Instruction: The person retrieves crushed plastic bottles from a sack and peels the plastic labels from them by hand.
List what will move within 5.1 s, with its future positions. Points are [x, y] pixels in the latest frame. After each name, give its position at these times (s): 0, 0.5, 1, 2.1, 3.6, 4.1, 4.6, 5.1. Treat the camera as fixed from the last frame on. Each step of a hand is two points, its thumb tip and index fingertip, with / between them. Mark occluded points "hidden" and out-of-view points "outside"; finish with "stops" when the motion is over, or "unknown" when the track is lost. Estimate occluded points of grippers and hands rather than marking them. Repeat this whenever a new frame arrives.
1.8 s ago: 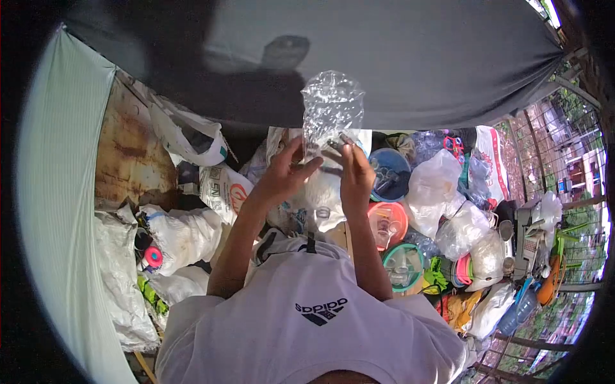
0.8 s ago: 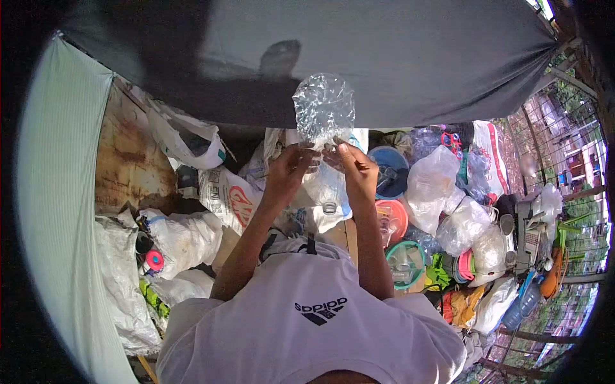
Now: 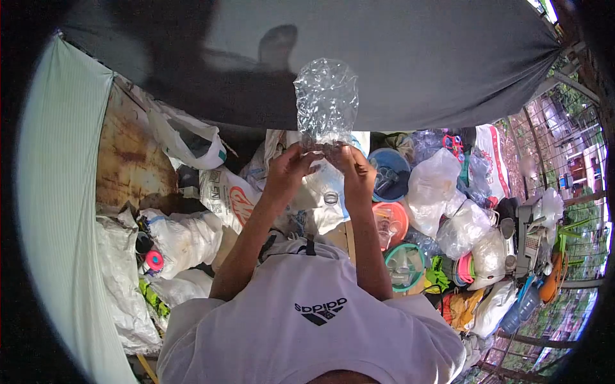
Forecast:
clear crumpled plastic bottle with blue neck ring: [327, 132] [322, 129] [308, 120] [316, 116] [317, 128] [307, 131] [298, 135] [299, 136]
left hand: [312, 155]/[317, 146] [305, 148]/[310, 141] [291, 135]/[297, 131] [308, 159]/[306, 158] [297, 151]/[294, 129] [290, 147]/[286, 128] [293, 139]/[297, 130] [295, 139]/[297, 130]
right hand: [347, 149]/[335, 148] [340, 142]/[330, 143] [327, 148]/[318, 142] [334, 144]/[322, 142] [334, 139]/[329, 129] [309, 145]/[310, 130] [305, 151]/[304, 136] [309, 144]/[306, 132]

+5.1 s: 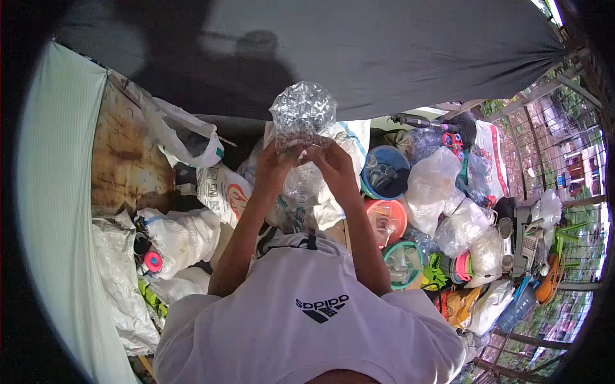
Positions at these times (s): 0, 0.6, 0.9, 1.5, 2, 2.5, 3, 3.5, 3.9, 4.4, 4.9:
clear crumpled plastic bottle with blue neck ring: [302, 142] [303, 148] [307, 150] [319, 159] [324, 160] [326, 161] [324, 159] [320, 162] [322, 163] [328, 165] [330, 167]
left hand: [297, 145]/[299, 135] [310, 140]/[309, 132] [312, 141]/[314, 133] [310, 143]/[310, 140] [311, 143]/[307, 132] [309, 148]/[309, 139] [317, 150]/[317, 144] [313, 148]/[315, 143] [310, 144]/[310, 141] [320, 151]/[325, 136] [317, 151]/[329, 134]
right hand: [312, 150]/[308, 137] [316, 155]/[316, 134] [324, 156]/[321, 135] [332, 150]/[328, 136] [342, 148]/[342, 132] [345, 150]/[347, 131] [338, 148]/[337, 132] [328, 155]/[327, 141] [329, 151]/[331, 138] [338, 152]/[351, 128] [329, 167]/[340, 141]

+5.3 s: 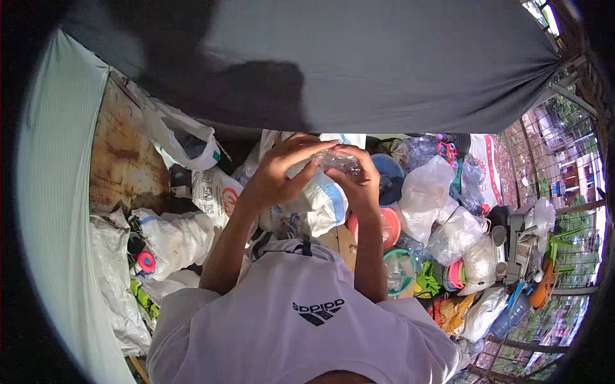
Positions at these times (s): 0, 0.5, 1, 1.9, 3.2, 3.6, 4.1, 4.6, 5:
clear crumpled plastic bottle with blue neck ring: [322, 173] [295, 172] [288, 162] [337, 109] [347, 152] [337, 171] [333, 181] stops
left hand: [317, 159]/[328, 142] [309, 168]/[324, 152] [319, 183]/[340, 169] [308, 164]/[313, 150] [307, 170]/[302, 148] [316, 182]/[314, 159] [318, 185]/[313, 165] [310, 179]/[304, 158] [314, 182]/[306, 161]
right hand: [325, 174]/[337, 151] [320, 176]/[327, 147] [320, 188]/[329, 149] [345, 168]/[342, 147] [335, 171]/[337, 166] [323, 172]/[327, 165] [325, 172]/[328, 170] [320, 172]/[322, 166] [319, 174]/[322, 166]

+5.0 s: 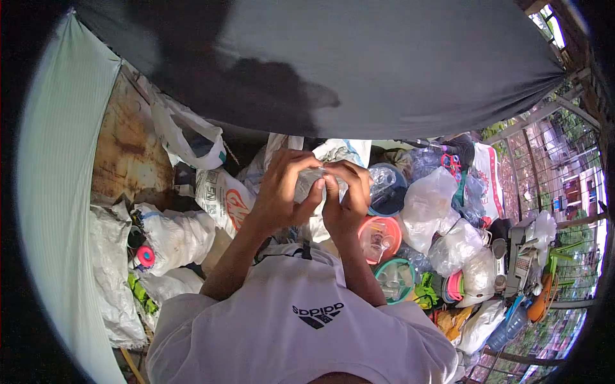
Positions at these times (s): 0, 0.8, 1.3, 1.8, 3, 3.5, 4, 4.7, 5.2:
clear crumpled plastic bottle with blue neck ring: [336, 182] [339, 181] [332, 179] [328, 180] [356, 140] [351, 150] [347, 152] [332, 150] [335, 158]
left hand: [321, 183]/[315, 161] [320, 174]/[316, 158] [312, 167]/[309, 153] [309, 168]/[305, 155] [305, 160]/[304, 150] [326, 168]/[327, 148] [316, 172]/[326, 155] [315, 146]/[322, 132] [313, 157]/[322, 144]
right hand: [326, 175]/[330, 168] [326, 169]/[328, 160] [322, 167]/[323, 159] [319, 167]/[320, 158] [351, 167]/[360, 148] [370, 171]/[352, 163] [379, 158]/[346, 161] [355, 165]/[358, 150] [371, 153]/[346, 149]

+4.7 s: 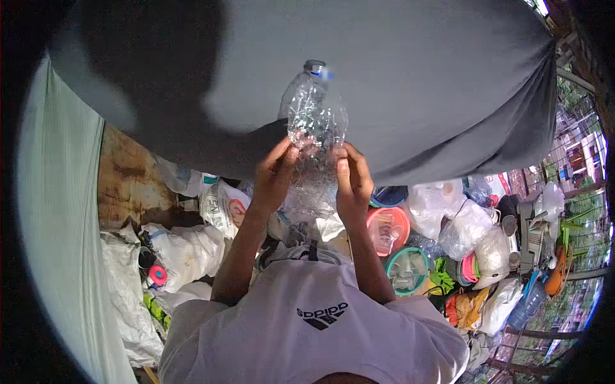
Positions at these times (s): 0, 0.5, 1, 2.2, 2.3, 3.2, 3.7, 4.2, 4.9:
clear crumpled plastic bottle with blue neck ring: [315, 149] [320, 156] [316, 161] [310, 172] [312, 173] [306, 179] [307, 181] [306, 180] [311, 164]
left hand: [297, 148]/[304, 133] [297, 158]/[306, 145] [302, 152]/[301, 136] [290, 149]/[297, 135] [293, 150]/[299, 134] [284, 152]/[296, 151] [291, 151]/[303, 143] [281, 149]/[292, 146] [287, 157]/[303, 156]
right hand: [340, 161]/[342, 145] [355, 147]/[330, 146] [343, 151]/[330, 150] [340, 157]/[332, 143] [342, 156]/[330, 145] [335, 152]/[320, 153] [334, 162]/[323, 159] [323, 171]/[317, 163] [342, 157]/[323, 155]

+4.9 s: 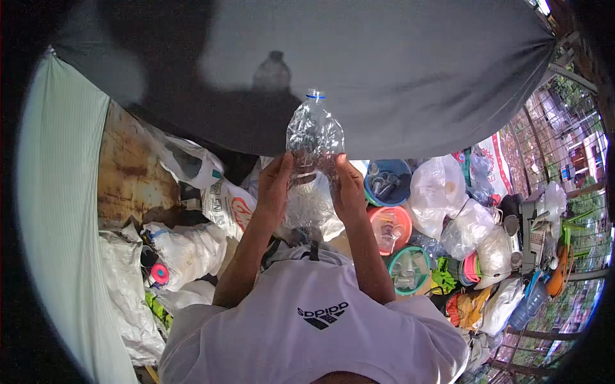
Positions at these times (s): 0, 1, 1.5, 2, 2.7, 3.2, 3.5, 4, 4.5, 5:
clear crumpled plastic bottle with blue neck ring: [312, 163] [311, 140] [302, 145] [304, 137] [291, 146] [257, 174] [249, 178] [250, 180] [245, 148] [209, 164]
left hand: [288, 156]/[303, 155] [287, 154]/[300, 152] [278, 154]/[291, 151] [289, 164]/[299, 159] [287, 181]/[289, 174] [287, 205]/[276, 190] [280, 209]/[268, 206] [285, 201]/[276, 197] [244, 176]/[248, 174] [196, 179]/[186, 174]
right hand: [343, 156]/[323, 154] [338, 153]/[326, 149] [330, 152]/[316, 150] [334, 163]/[325, 157] [324, 165]/[316, 161] [291, 199]/[287, 186] [283, 201]/[277, 198] [289, 194]/[284, 180] [272, 170]/[268, 165] [217, 163]/[226, 164]

